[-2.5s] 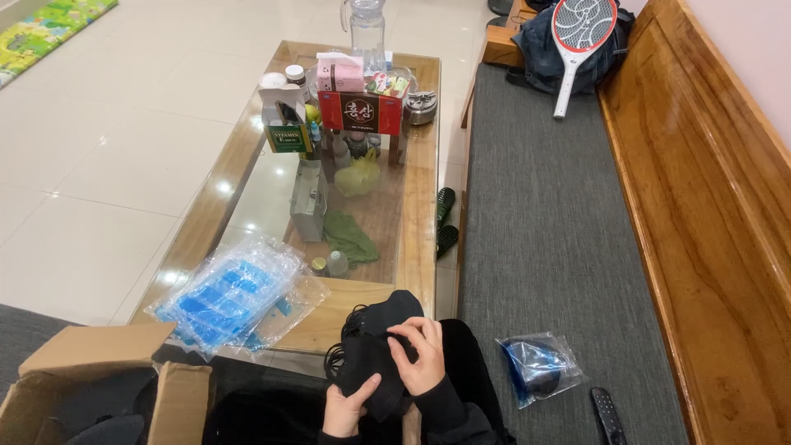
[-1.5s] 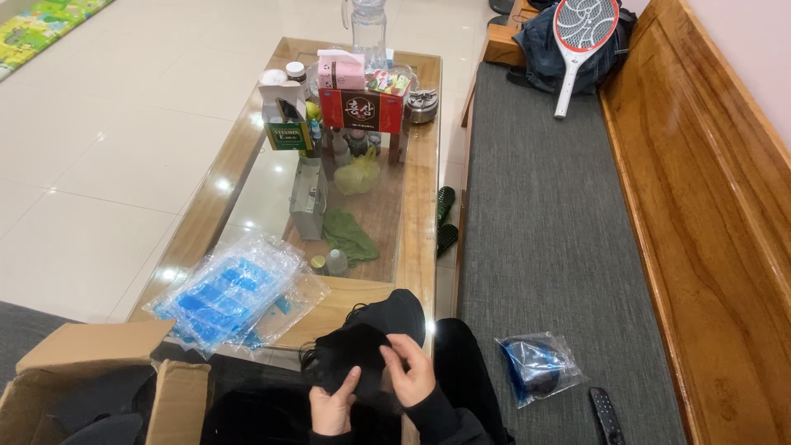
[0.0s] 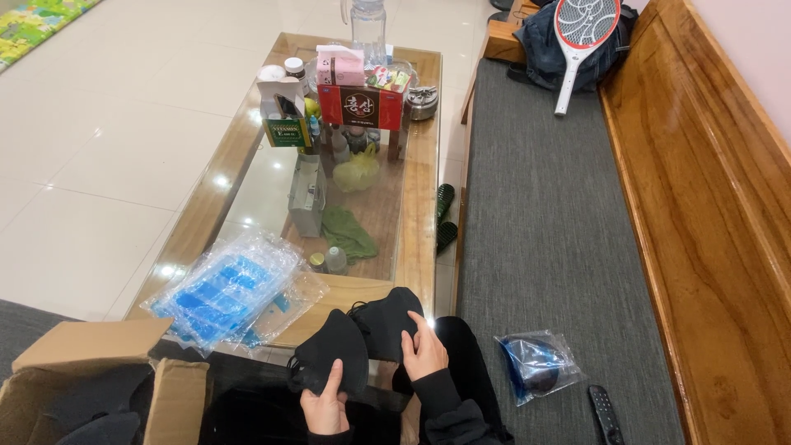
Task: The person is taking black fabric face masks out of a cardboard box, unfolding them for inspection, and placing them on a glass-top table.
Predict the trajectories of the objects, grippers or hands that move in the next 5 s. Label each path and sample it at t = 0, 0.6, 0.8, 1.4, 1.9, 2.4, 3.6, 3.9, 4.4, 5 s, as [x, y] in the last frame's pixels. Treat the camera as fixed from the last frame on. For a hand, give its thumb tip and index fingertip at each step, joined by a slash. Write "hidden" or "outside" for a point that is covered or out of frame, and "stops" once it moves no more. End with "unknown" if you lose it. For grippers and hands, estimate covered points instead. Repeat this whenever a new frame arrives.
handful of black face masks: [331, 354] [340, 353] [352, 358] [367, 367] [367, 369] [334, 359] [344, 354] [350, 356] [370, 372] [346, 360]
left hand: [336, 367]/[334, 364] [341, 366]/[341, 371] [354, 368]/[352, 364] [371, 376]/[371, 372] [373, 378]/[372, 374] [344, 364]/[339, 372] [346, 365]/[346, 360] [351, 364]/[353, 360] [374, 374]/[372, 371] [352, 369]/[350, 361]
right hand: [406, 336]/[411, 314] [408, 332]/[411, 315] [395, 334]/[394, 318] [387, 341]/[388, 317] [389, 344]/[388, 339] [366, 369]/[369, 354] [409, 333]/[415, 312] [411, 327]/[416, 313] [387, 338]/[386, 329] [389, 348]/[391, 335]

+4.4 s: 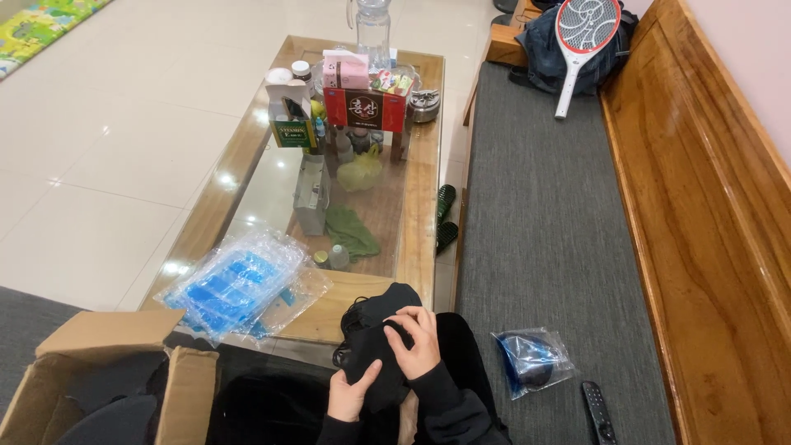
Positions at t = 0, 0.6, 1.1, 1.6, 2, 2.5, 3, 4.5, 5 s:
handful of black face masks: [372, 363] [349, 353] [313, 340] [338, 320] [349, 319] [344, 326] [334, 329] [339, 333] [350, 336]
left hand: [375, 367]/[373, 364] [355, 361]/[353, 354] [314, 350]/[313, 345] [348, 335]/[343, 324] [359, 338]/[355, 332] [361, 343]/[356, 342] [340, 356]/[334, 357] [351, 355]/[346, 350] [363, 359]/[357, 352]
right hand: [388, 331]/[387, 323] [389, 341]/[391, 329] [406, 324]/[409, 316] [401, 325]/[408, 298] [405, 309]/[394, 305] [378, 338]/[374, 317] [382, 332]/[380, 324] [399, 328]/[401, 309] [369, 343]/[374, 323]

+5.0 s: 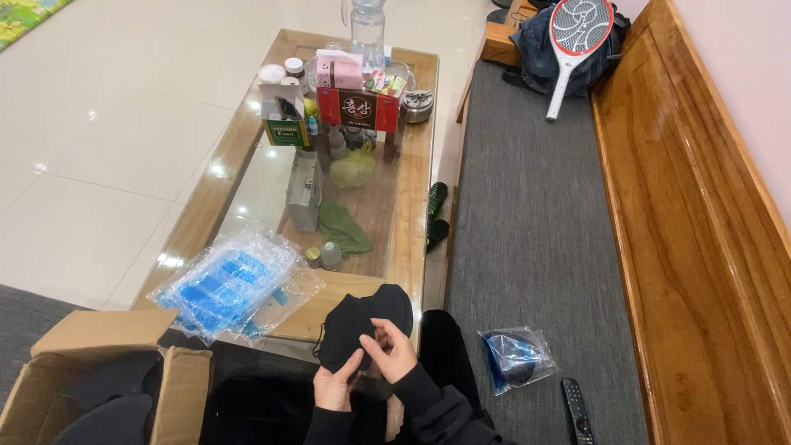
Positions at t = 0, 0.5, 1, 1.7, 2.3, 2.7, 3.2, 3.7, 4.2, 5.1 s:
handful of black face masks: [345, 334] [344, 343] [282, 343] [322, 337] [332, 338] [333, 341] hidden hidden hidden hidden
stack of black face masks: [387, 308] [387, 308] [387, 308] [387, 308] [387, 308] [387, 308] [387, 308] [373, 320] [373, 320] [375, 328]
left hand: [357, 357]/[351, 349] [350, 359]/[348, 370] [296, 352]/[302, 345] [328, 353]/[330, 355] [340, 357]/[338, 356] [343, 359]/[339, 361] [339, 361]/[326, 346] [345, 360]/[339, 344] [354, 348]/[339, 315] [370, 346]/[366, 302]
right hand: [363, 341]/[369, 322] [372, 338]/[369, 328] [392, 317]/[396, 314] [393, 324]/[395, 313] [386, 327]/[385, 320] [360, 351]/[359, 346] [399, 328]/[401, 319] [386, 334]/[411, 296] [382, 336]/[405, 312] [384, 342]/[383, 317]

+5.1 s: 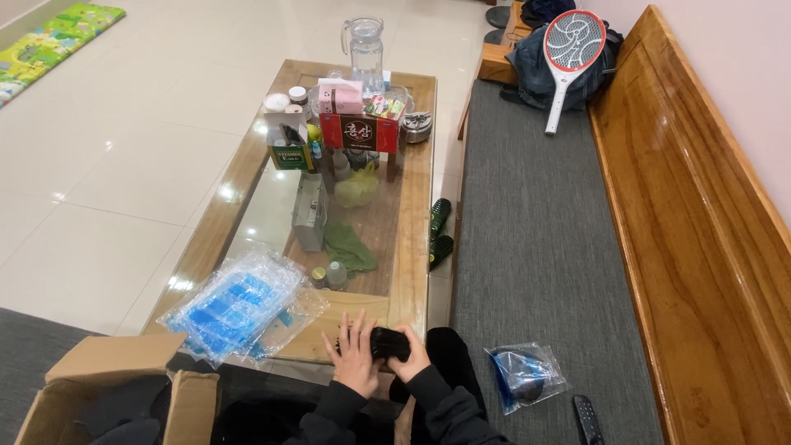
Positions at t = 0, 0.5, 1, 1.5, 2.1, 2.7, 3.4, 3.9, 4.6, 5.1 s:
stack of black face masks: [381, 344] [384, 336] [387, 335] [382, 331] [383, 333] [368, 337] [378, 326] [389, 326] [393, 326] [430, 307]
clear plastic bag with blue print: hidden hidden hidden hidden hidden hidden hidden [241, 297] [260, 282] [355, 320]
left hand: [376, 362]/[372, 318] [372, 358]/[381, 321] [362, 349]/[376, 319] [368, 347]/[381, 318] [371, 351]/[381, 321] [344, 329]/[365, 322] [333, 313]/[315, 297] [270, 313]/[266, 310] [269, 299]/[274, 296] [383, 349]/[372, 338]
right hand: [390, 358]/[389, 333] [396, 345]/[396, 327] [402, 344]/[402, 326] [396, 345]/[397, 324] [397, 341]/[395, 325] [380, 347]/[373, 331] [392, 336]/[388, 321] [402, 335]/[398, 323] [406, 334]/[403, 322] [431, 309]/[440, 307]

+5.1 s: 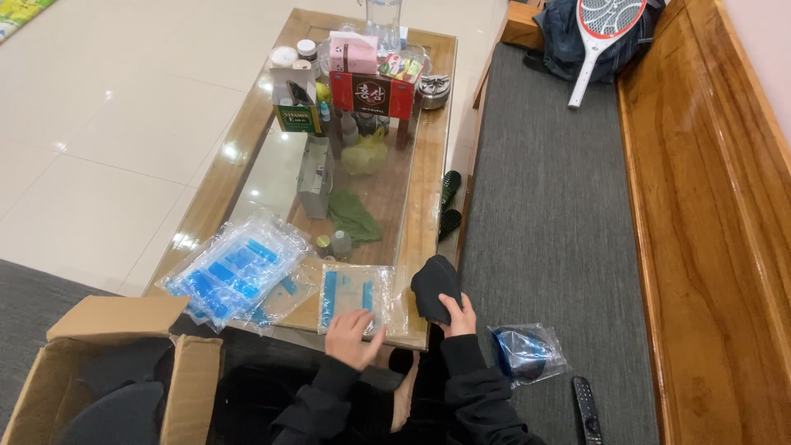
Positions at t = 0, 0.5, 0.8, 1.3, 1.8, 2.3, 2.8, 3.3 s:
stack of black face masks: [436, 289] [407, 305] [404, 313] [402, 306] [404, 306] [378, 350] [374, 323] [390, 317]
clear plastic bag with blue print: [358, 298] [354, 298] [352, 297] [372, 293] [394, 304] [379, 352] [378, 324] [388, 317]
left hand: [385, 328]/[374, 316] [381, 309]/[377, 307] [372, 302]/[370, 304] [394, 323]/[392, 317] [381, 333]/[329, 312] [367, 345]/[374, 332] [356, 326]/[369, 310] [380, 330]/[373, 293]
right hand: [436, 289]/[446, 288] [406, 306]/[415, 304] [405, 314]/[413, 309] [409, 311]/[409, 294] [417, 305]/[412, 298] [390, 331]/[383, 325] [381, 338]/[386, 303] [391, 332]/[392, 306]

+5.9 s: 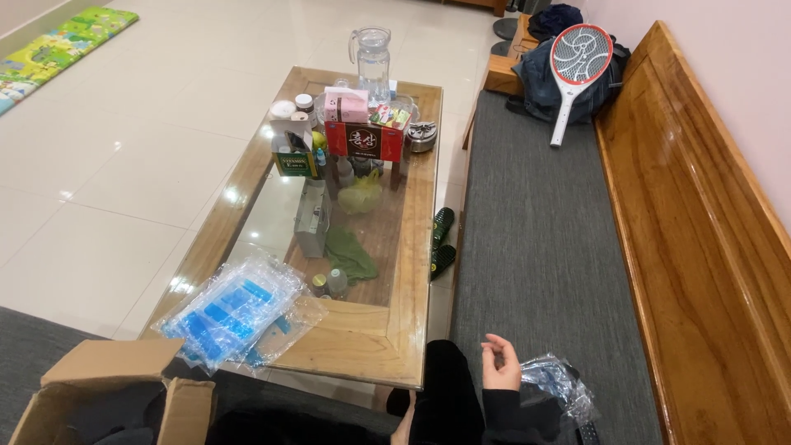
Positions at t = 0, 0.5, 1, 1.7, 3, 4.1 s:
stack of black face masks: hidden hidden hidden [359, 365] [375, 338] [364, 341]
right hand: [486, 351]/[488, 339] [480, 353]/[476, 345] [459, 353]/[454, 346] [377, 373]/[366, 350] [391, 352]/[385, 321] [381, 350]/[384, 319]

